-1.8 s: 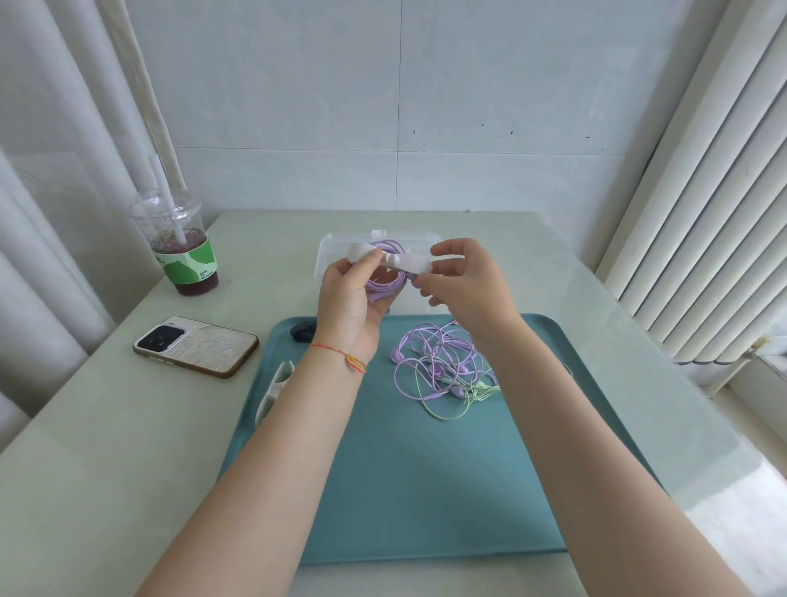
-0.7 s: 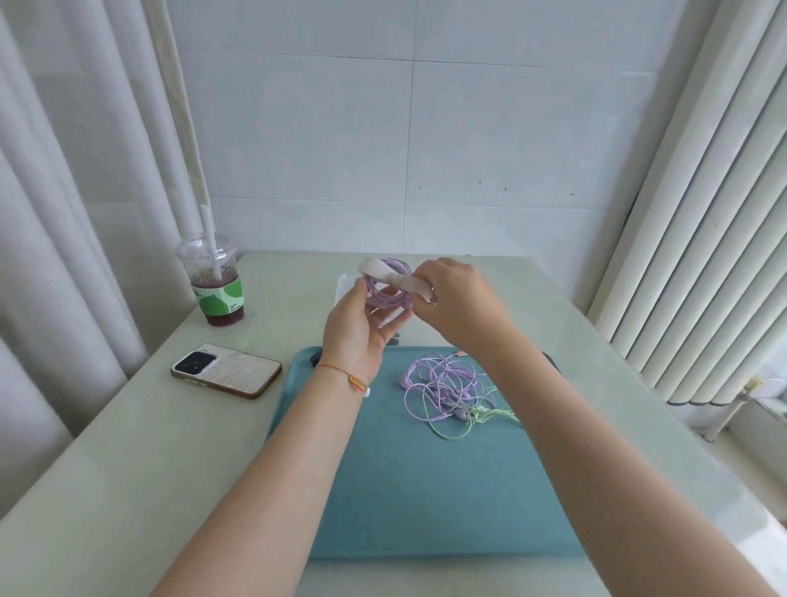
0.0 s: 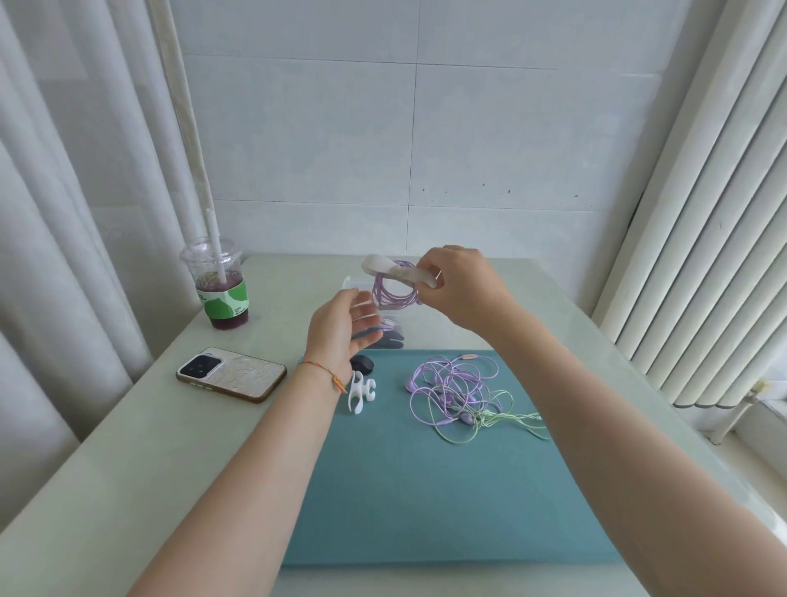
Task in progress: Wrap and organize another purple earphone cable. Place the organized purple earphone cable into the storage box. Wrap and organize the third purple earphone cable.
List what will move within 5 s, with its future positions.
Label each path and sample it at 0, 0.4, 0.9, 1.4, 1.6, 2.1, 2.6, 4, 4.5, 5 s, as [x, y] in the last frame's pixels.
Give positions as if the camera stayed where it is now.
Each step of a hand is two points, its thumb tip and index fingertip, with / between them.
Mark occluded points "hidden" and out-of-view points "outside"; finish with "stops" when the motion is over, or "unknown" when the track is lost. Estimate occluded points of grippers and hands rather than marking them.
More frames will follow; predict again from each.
coiled purple earphones with white clip: [396, 281] [401, 280] [415, 326] [422, 327] stops
purple earphone cable: [451, 388] [451, 388] [451, 388] [451, 388] [451, 388] [463, 401] [465, 377] [477, 342] [476, 320] [486, 346]
left hand: [362, 294]/[373, 297] [337, 290]/[338, 280] [338, 298]/[350, 292] [347, 291]/[351, 285] [369, 352]/[365, 358] [408, 363]/[408, 362] [455, 363]/[452, 361] [503, 343]/[501, 349] [450, 316]/[451, 334] [490, 328]/[486, 344]
right hand: [422, 278]/[422, 275] [414, 271]/[415, 277] [433, 301]/[431, 302] [403, 286]/[411, 292] [411, 376]/[439, 371] [461, 375]/[457, 375] [480, 347]/[461, 339] [491, 276]/[476, 291] [547, 329]/[532, 330] [514, 318]/[481, 310]

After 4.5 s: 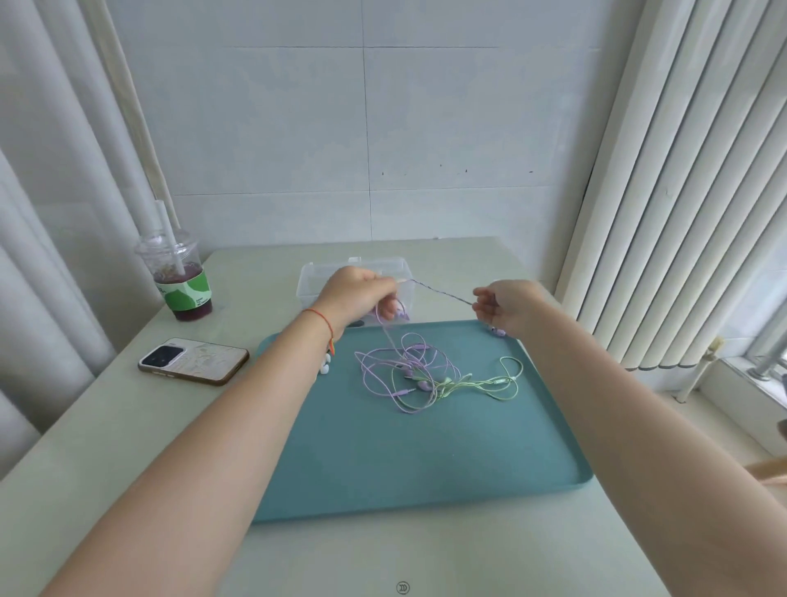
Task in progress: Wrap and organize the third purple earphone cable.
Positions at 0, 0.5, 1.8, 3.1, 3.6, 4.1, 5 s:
purple earphone cable: [424, 291] [431, 314] [428, 327] [417, 317] [436, 277] [416, 317] [425, 244]
left hand: [395, 287]/[396, 303] [433, 296]/[430, 311] [426, 286]/[409, 312] [409, 284]/[406, 286] [385, 292]/[388, 301] [411, 284]/[408, 295] [418, 251]/[416, 273]
right hand: [493, 296]/[478, 297] [454, 284]/[424, 279] [440, 304]/[417, 309] [415, 270]/[410, 282] [492, 272]/[486, 281] [420, 287]/[409, 291] [437, 233]/[425, 239]

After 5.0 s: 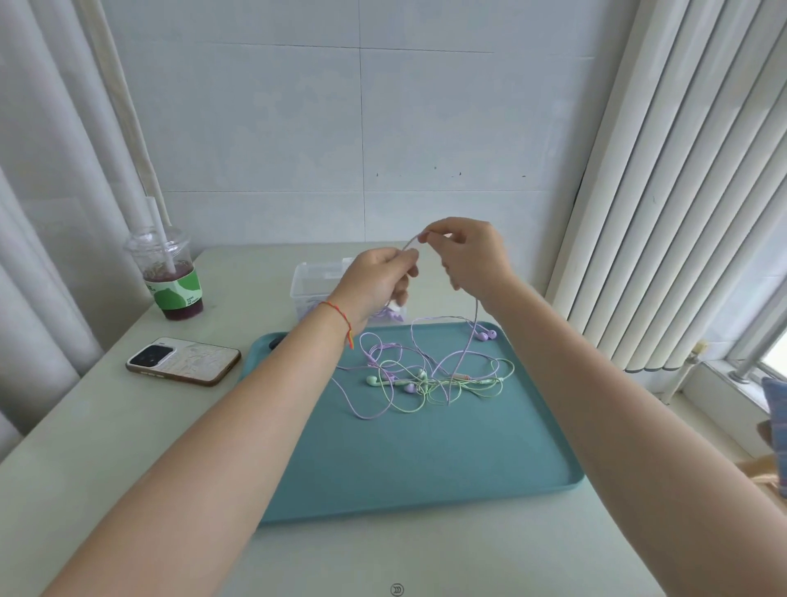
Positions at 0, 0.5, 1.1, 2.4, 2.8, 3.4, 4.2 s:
purple earphone cable: [421, 246] [400, 306] [401, 310] [359, 284] [358, 280] [356, 285] [382, 284]
left hand: [414, 253]/[412, 275] [385, 279]/[402, 291] [383, 276]/[399, 278] [340, 249]/[357, 245] [332, 248]/[355, 239] [345, 253]/[368, 252] [388, 272]/[396, 290]
right hand: [433, 236]/[421, 241] [471, 279]/[457, 267] [413, 287]/[398, 300] [363, 290]/[373, 292] [365, 288]/[371, 290] [360, 297]/[366, 310] [399, 262]/[391, 269]

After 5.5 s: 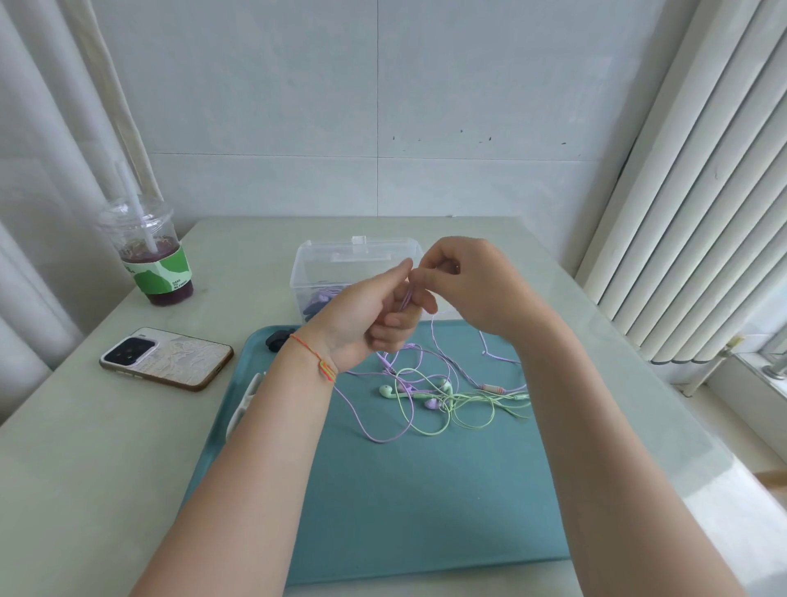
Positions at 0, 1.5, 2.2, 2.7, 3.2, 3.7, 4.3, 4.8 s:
purple earphone cable: [406, 295] [404, 289] [390, 295] [402, 295] [399, 298] [389, 275] [404, 297] [395, 275]
left hand: [415, 264]/[432, 308] [413, 264]/[423, 297] [395, 266]/[415, 286] [414, 271]/[413, 308] [386, 246]/[416, 239] [376, 243]/[398, 236] [407, 286]/[429, 306] [383, 237]/[409, 222]
right hand: [412, 271]/[422, 283] [419, 264]/[412, 274] [408, 291]/[415, 311] [414, 271]/[417, 278] [410, 278]/[403, 303] [398, 305]/[397, 331] [414, 275]/[421, 289] [410, 291]/[404, 310]

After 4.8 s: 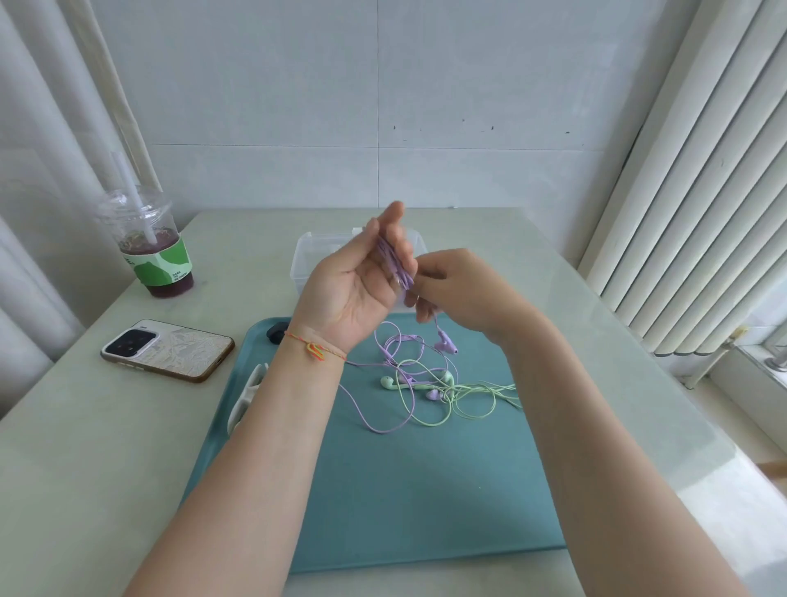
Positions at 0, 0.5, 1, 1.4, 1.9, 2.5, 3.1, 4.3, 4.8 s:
purple earphone cable: [396, 265] [382, 264] [411, 295] [408, 303] [410, 323] [417, 331] [416, 310] [338, 328] [401, 288]
black cable clip: [278, 332] [278, 332] [278, 332] [278, 332] [278, 332] [278, 332] [278, 332] [271, 316] [332, 268]
left hand: [383, 226]/[409, 210] [399, 250]/[414, 252] [409, 256]/[421, 305] [403, 254]/[409, 302] [399, 255]/[409, 302] [402, 250]/[433, 305] [404, 289]/[405, 292] [290, 324]/[287, 324] [372, 292]/[379, 265]
right hand: [411, 281]/[405, 300] [413, 304]/[392, 311] [406, 292]/[409, 290] [407, 305]/[401, 295] [404, 302]/[399, 297] [409, 309]/[399, 307] [423, 290]/[418, 289] [344, 306]/[340, 307] [406, 267]/[401, 266]

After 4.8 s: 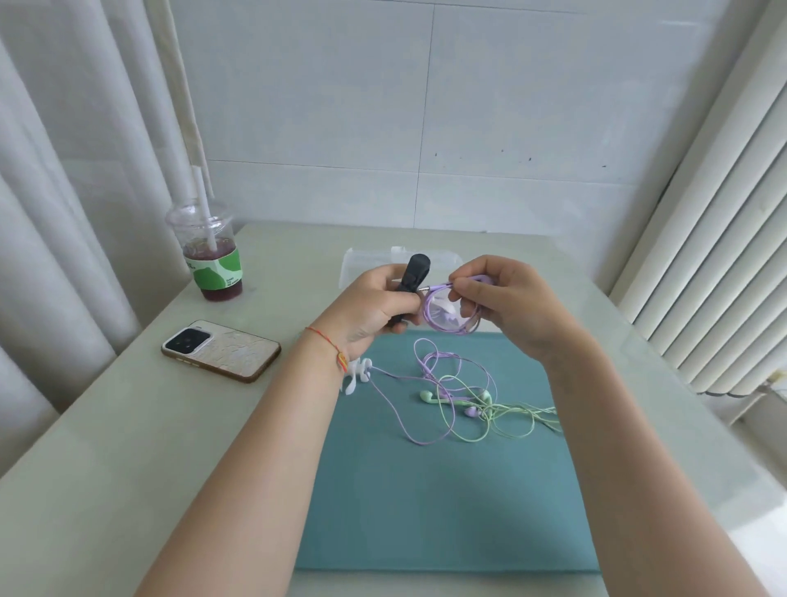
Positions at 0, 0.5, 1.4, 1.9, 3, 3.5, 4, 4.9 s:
purple earphone cable: [451, 306] [454, 319] [462, 319] [469, 315] [461, 309] [454, 299] [467, 315] [472, 346]
black cable clip: [411, 283] [443, 312] [451, 312] [454, 308] [450, 300] [448, 286] [460, 308] [465, 333]
left hand: [424, 308]/[430, 283] [445, 268]/[447, 319] [452, 301]/[443, 320] [465, 297]/[450, 312] [446, 259]/[479, 284] [431, 278]/[444, 283] [448, 294]/[455, 300] [458, 323]/[459, 309]
right hand: [457, 287]/[453, 286] [458, 297]/[454, 293] [462, 295]/[457, 295] [470, 290]/[471, 285] [468, 286]/[469, 286] [464, 276]/[453, 279] [463, 290]/[461, 293] [463, 312]/[453, 316]

